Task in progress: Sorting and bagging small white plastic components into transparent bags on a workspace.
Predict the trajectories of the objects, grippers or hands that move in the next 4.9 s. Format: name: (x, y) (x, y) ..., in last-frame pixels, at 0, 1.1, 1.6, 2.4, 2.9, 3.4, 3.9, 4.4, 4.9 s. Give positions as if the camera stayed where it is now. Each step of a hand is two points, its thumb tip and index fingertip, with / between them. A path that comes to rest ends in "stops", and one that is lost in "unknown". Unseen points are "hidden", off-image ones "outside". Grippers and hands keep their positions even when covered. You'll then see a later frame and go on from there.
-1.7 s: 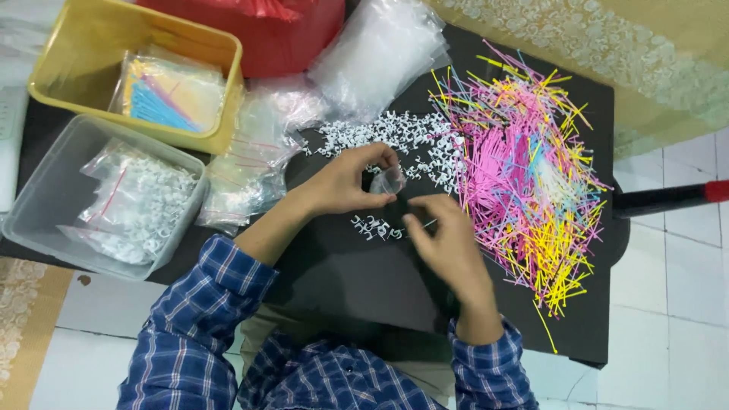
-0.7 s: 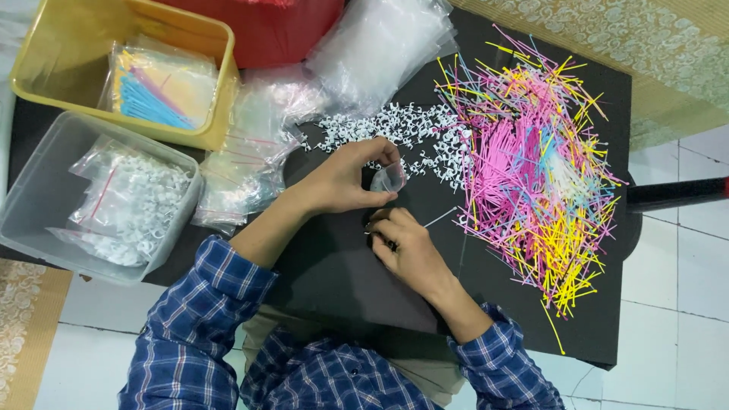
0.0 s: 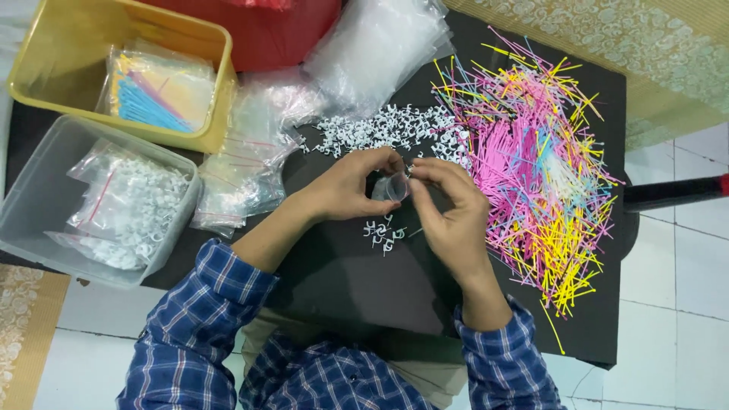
small bunch of white plastic clips: (382, 233) (369, 230) (375, 238) (375, 238) (375, 238) (375, 238) (375, 238) (403, 235) (423, 233)
thin pale blue plastic stick: (421, 229) (421, 229) (421, 229) (421, 229) (421, 229) (421, 229) (421, 229) (421, 229) (438, 214)
right hand: (414, 182)/(412, 171) (386, 236)/(380, 233) (405, 195)/(403, 186) (372, 245)/(365, 248) (392, 230)/(383, 225) (403, 179)/(394, 170) (415, 210)/(407, 191) (379, 249)/(366, 241) (431, 238)/(422, 230)

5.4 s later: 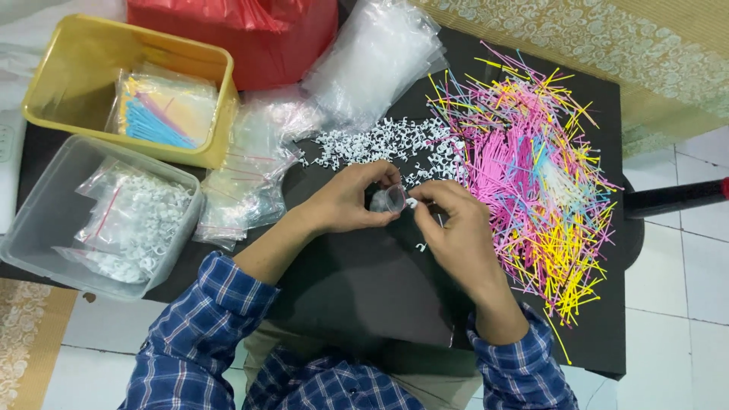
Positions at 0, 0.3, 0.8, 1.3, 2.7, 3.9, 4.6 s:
small clear zip bag: (388, 200) (386, 200) (383, 188) (381, 185) (387, 197) (368, 205) hidden
small bunch of white plastic clips: (411, 203) (395, 191) (380, 192) (377, 188) (383, 201) (369, 217) hidden
left hand: (399, 218)/(401, 184) (392, 215)/(400, 179) (394, 207)/(395, 173) (392, 204)/(391, 170) (393, 212)/(394, 178) (358, 191)/(363, 179) (102, 176)/(87, 144)
right hand: (418, 204)/(409, 195) (402, 190)/(394, 179) (412, 244)/(409, 224) (391, 227)/(384, 219) (416, 193)/(411, 179) (366, 225)/(379, 207) (179, 219)/(175, 185)

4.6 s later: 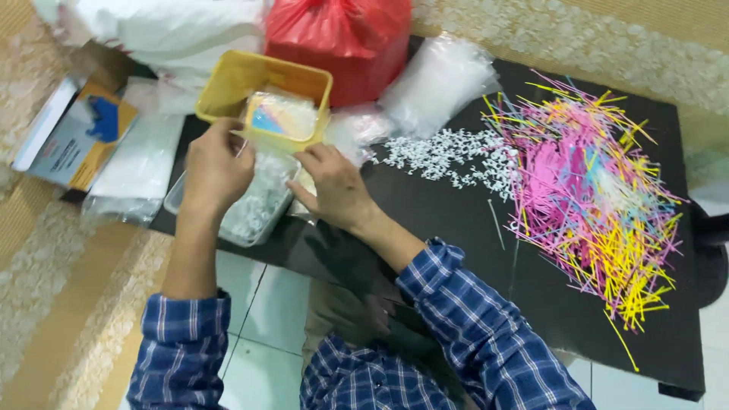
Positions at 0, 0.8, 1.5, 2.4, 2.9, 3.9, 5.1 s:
small bunch of white plastic clips: hidden hidden (439, 181) (441, 195) stops
left hand: (248, 149)/(241, 128) (428, 188)/(435, 181) (421, 182)/(432, 172) (427, 190)/(440, 182) (433, 207)/(444, 191) (438, 177)/(455, 169) (423, 169)/(433, 167)
right hand: (292, 184)/(294, 157) (458, 188)/(455, 177) (459, 184)/(454, 172) (463, 194)/(451, 181) (460, 201)/(446, 187) (463, 186)/(457, 176) (462, 190)/(449, 181)

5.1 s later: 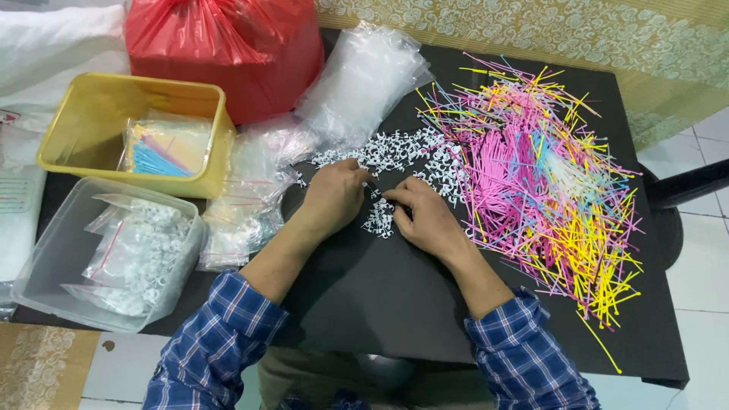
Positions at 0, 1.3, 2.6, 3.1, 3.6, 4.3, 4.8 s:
left hand: (354, 186)/(365, 181) (376, 251)/(378, 206) (352, 199)/(360, 194) (351, 193)/(356, 191) (362, 237)/(375, 212) (368, 224)/(365, 200) (248, 160)/(247, 162)
right hand: (399, 206)/(384, 196) (399, 253)/(395, 203) (390, 213)/(371, 199) (394, 213)/(377, 205) (397, 237)/(385, 208) (387, 232)/(380, 205) (326, 211)/(322, 197)

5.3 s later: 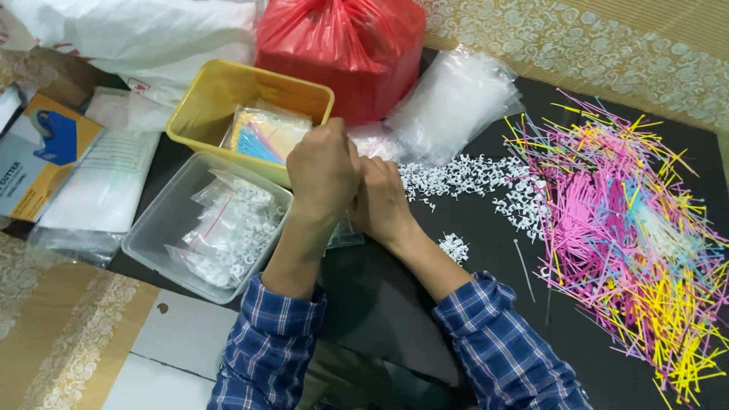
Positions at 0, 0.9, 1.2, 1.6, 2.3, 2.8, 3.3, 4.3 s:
left hand: (343, 143)/(341, 140) (459, 216)/(468, 178) (463, 217)/(473, 179) (469, 219)/(481, 185) (465, 226)/(480, 199) (462, 224)/(470, 193) (457, 207)/(458, 176) (457, 220)/(466, 187)
right hand: (356, 192)/(353, 183) (472, 202)/(463, 203) (475, 203)/(468, 202) (473, 204)/(467, 206) (475, 204)/(476, 207) (469, 226)/(472, 220) (473, 240)/(464, 215) (474, 238)/(466, 226)

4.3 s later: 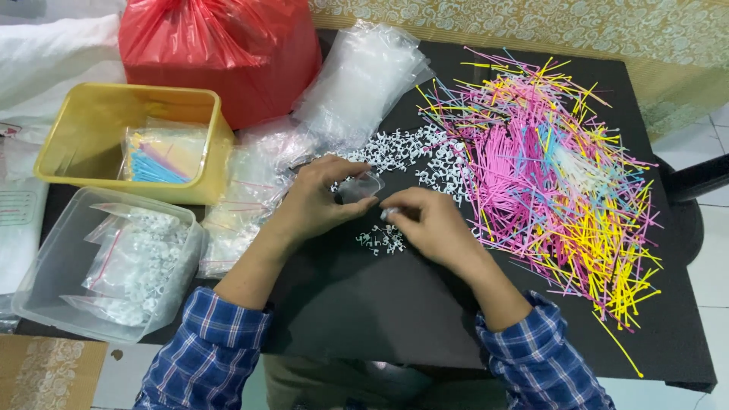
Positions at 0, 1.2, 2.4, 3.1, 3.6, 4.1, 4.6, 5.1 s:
small clear zip bag: (360, 187) (375, 193) (369, 192) (366, 192) (364, 195) stops
left hand: (369, 201)/(370, 165) (386, 209)/(385, 175) (384, 204)/(382, 168) (383, 205)/(375, 171) (384, 208)/(378, 170) (383, 212)/(379, 175) (383, 203)/(378, 168) (385, 208)/(380, 173)
right hand: (392, 214)/(382, 205) (409, 188)/(393, 177) (369, 262)/(373, 233) (381, 241)/(374, 236) (385, 191)/(376, 180) (412, 193)/(398, 183) (379, 242)/(379, 235) (393, 254)/(382, 250)

